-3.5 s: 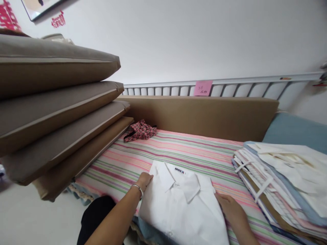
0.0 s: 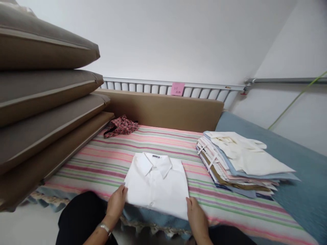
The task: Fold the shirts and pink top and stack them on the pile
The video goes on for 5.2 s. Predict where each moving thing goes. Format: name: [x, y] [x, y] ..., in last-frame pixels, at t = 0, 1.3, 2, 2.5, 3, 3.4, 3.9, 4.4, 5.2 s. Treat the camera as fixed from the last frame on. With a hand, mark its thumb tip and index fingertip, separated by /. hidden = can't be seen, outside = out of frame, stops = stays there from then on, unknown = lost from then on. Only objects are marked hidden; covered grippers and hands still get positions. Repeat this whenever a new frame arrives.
left hand: [126, 188]/[126, 192] [132, 182]/[134, 176] [141, 186]/[141, 174] [145, 187]/[146, 174] [164, 206]/[166, 189] [164, 208]/[167, 190] [144, 185]/[143, 173] [142, 183]/[142, 173] [139, 176]/[138, 168]
right hand: [188, 198]/[187, 203] [190, 186]/[187, 188] [180, 164]/[179, 161] [183, 166]/[179, 161] [175, 164]/[174, 166] [176, 168]/[176, 164] [172, 185]/[175, 175] [172, 183]/[174, 174] [171, 193]/[174, 183]

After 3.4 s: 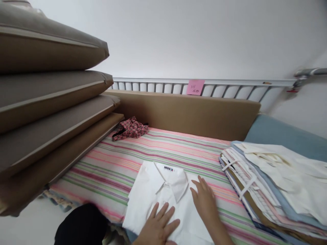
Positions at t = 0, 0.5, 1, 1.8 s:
left hand: outside/[180, 221] [151, 205]/[151, 189] [149, 202]/[150, 188] [145, 192]/[145, 181]
right hand: [192, 188]/[192, 182] [186, 210]/[191, 197] [187, 209]/[190, 196] [186, 224]/[190, 208]

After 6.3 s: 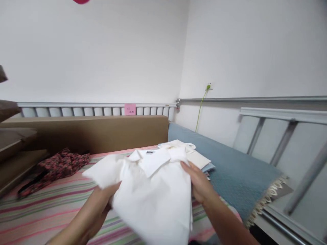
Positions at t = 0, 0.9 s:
white collared shirt: [151, 189] [189, 154]
left hand: [126, 182]/[126, 175] [170, 143]/[168, 143]
right hand: [180, 162]/[176, 159] [205, 158]/[205, 157]

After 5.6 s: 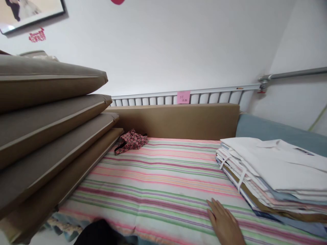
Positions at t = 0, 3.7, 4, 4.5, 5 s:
pink floral top with black trim: [132, 142] [163, 194] [173, 206] [176, 154] [162, 189]

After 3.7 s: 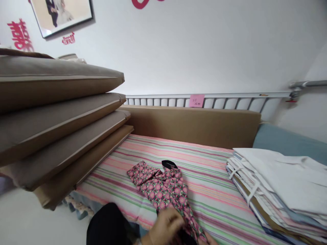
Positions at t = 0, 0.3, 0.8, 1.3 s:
pink floral top with black trim: [166, 191] [175, 204] [183, 155] [165, 186]
left hand: [182, 218]/[184, 224] [146, 189]/[149, 178] [126, 132]/[129, 129] [97, 194]/[99, 193]

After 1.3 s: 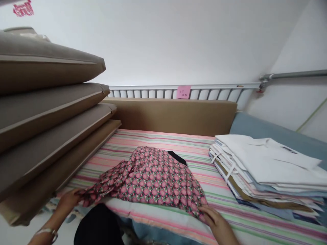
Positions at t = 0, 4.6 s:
pink floral top with black trim: [156, 178] [160, 171]
left hand: [82, 197]/[85, 196] [115, 187]/[112, 187]

